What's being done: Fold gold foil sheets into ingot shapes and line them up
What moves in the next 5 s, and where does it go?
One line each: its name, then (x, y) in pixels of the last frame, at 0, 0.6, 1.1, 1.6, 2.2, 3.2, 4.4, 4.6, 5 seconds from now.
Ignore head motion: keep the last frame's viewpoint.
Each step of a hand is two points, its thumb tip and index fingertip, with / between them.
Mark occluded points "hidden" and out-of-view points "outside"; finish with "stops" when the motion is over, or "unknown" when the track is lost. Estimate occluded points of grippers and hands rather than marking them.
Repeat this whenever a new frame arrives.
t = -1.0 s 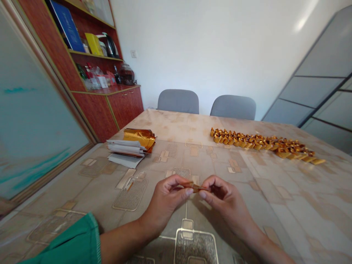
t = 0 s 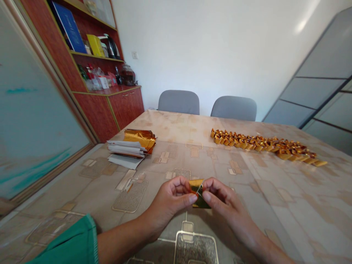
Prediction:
folded gold foil ingot: (198, 193) (198, 191) (198, 189) (199, 192) (200, 190) (201, 211) (199, 206) (196, 208) (195, 205)
left hand: (200, 197)/(190, 193) (199, 195)/(190, 192) (197, 191)/(190, 193) (194, 192)/(189, 195) (195, 192)/(192, 193) (200, 205)/(206, 205) (196, 199)/(196, 191) (201, 205)/(195, 194) (198, 194)/(195, 193)
right hand: (203, 195)/(202, 199) (198, 192)/(203, 198) (199, 192)/(203, 198) (198, 193)/(202, 197) (199, 194)/(203, 197) (207, 196)/(204, 213) (203, 195)/(208, 208) (200, 198)/(204, 210) (200, 196)/(206, 210)

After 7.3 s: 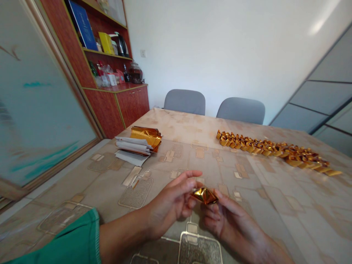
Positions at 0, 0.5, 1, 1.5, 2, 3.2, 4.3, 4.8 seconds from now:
folded gold foil ingot: (205, 196) (203, 205) (201, 209) (204, 203) (200, 205) (207, 205) (202, 210) (203, 209)
left hand: (198, 185)/(201, 179) (203, 196)/(203, 189) (208, 205)/(203, 199) (201, 195)/(201, 192) (204, 198)/(201, 197) (203, 200)/(201, 194) (206, 200)/(204, 201) (204, 205)/(202, 196)
right hand: (216, 194)/(208, 198) (211, 206)/(200, 206) (206, 207)/(200, 209) (212, 203)/(200, 198) (207, 204)/(201, 209) (214, 198)/(208, 201) (209, 204)/(210, 212) (211, 203)/(213, 212)

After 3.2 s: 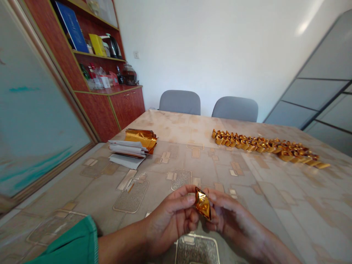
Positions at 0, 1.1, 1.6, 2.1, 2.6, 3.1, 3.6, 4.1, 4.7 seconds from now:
folded gold foil ingot: (202, 204) (198, 209) (199, 209) (200, 210) (199, 210) (198, 210) (200, 203) (197, 210) (199, 193)
left hand: (198, 199)/(197, 194) (201, 200)/(200, 200) (199, 205)/(197, 196) (201, 208)/(199, 199) (203, 209)/(199, 200) (201, 203)/(198, 200) (199, 203)/(194, 191) (203, 207)/(195, 199) (202, 205)/(196, 189)
right hand: (209, 197)/(203, 201) (204, 203)/(205, 211) (206, 203)/(209, 211) (205, 203)/(205, 210) (204, 203)/(205, 211) (202, 202)/(204, 211) (207, 196)/(207, 205) (201, 204)/(201, 210) (208, 202)/(203, 184)

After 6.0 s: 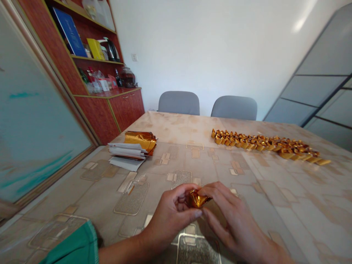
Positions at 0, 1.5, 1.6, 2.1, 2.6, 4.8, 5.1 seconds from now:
folded gold foil ingot: (197, 199) (195, 196) (195, 197) (243, 164) (282, 156) (277, 152) (277, 152)
gold foil sheet with white back: (140, 138) (140, 138) (140, 138) (140, 138) (140, 138) (139, 138) (130, 133)
left hand: (203, 215)/(201, 192) (204, 212)/(202, 194) (204, 213)/(201, 191) (197, 200)/(198, 190) (194, 198)/(198, 193) (127, 134)/(127, 133) (123, 126)/(116, 130)
right hand: (207, 211)/(195, 201) (204, 205)/(199, 203) (204, 203)/(200, 204) (251, 171)/(248, 171) (283, 159)/(282, 161) (223, 187)/(219, 192) (224, 184)/(221, 190)

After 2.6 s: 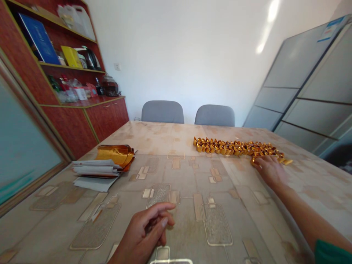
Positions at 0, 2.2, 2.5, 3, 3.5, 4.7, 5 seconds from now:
gold foil sheet with white back: (114, 153) (114, 152) (101, 148) (165, 187) (176, 212) (179, 204) (179, 205)
left hand: (168, 216)/(175, 209) (101, 148)/(101, 147) (94, 140)/(86, 145) (155, 210)/(159, 211) (165, 245)/(174, 230) (174, 251)/(183, 215) outside/(184, 216)
right hand: (256, 162)/(256, 165) (198, 199)/(196, 204) (199, 197)/(197, 203) (191, 215)/(187, 184) (198, 223)/(193, 232) (192, 202)/(197, 207) (194, 199)/(199, 207)

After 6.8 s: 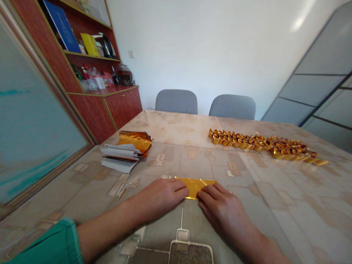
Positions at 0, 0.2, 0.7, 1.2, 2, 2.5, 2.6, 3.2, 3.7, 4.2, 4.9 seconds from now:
gold foil sheet with white back: (195, 188) (196, 189) (197, 191) (198, 197) (197, 198) (201, 196) (201, 196) (197, 206) (190, 212) (193, 210) (196, 208)
left hand: (184, 195)/(190, 197) (186, 204)/(190, 202) (186, 205)/(188, 208) (183, 195)/(183, 198) (185, 190)/(184, 191) (191, 214)/(195, 202) (189, 209)/(195, 199) (188, 204)/(194, 199) (188, 207)/(202, 208) (193, 225)/(187, 225) (195, 228)/(190, 226)
right hand: (200, 200)/(199, 202) (200, 200)/(200, 202) (197, 207)/(197, 207) (200, 208)/(202, 217) (201, 205)/(195, 201) (214, 191)/(213, 194) (215, 195)/(215, 199) (210, 200)/(204, 207) (194, 223)/(192, 227) (193, 218)/(195, 219) (204, 190)/(201, 194)

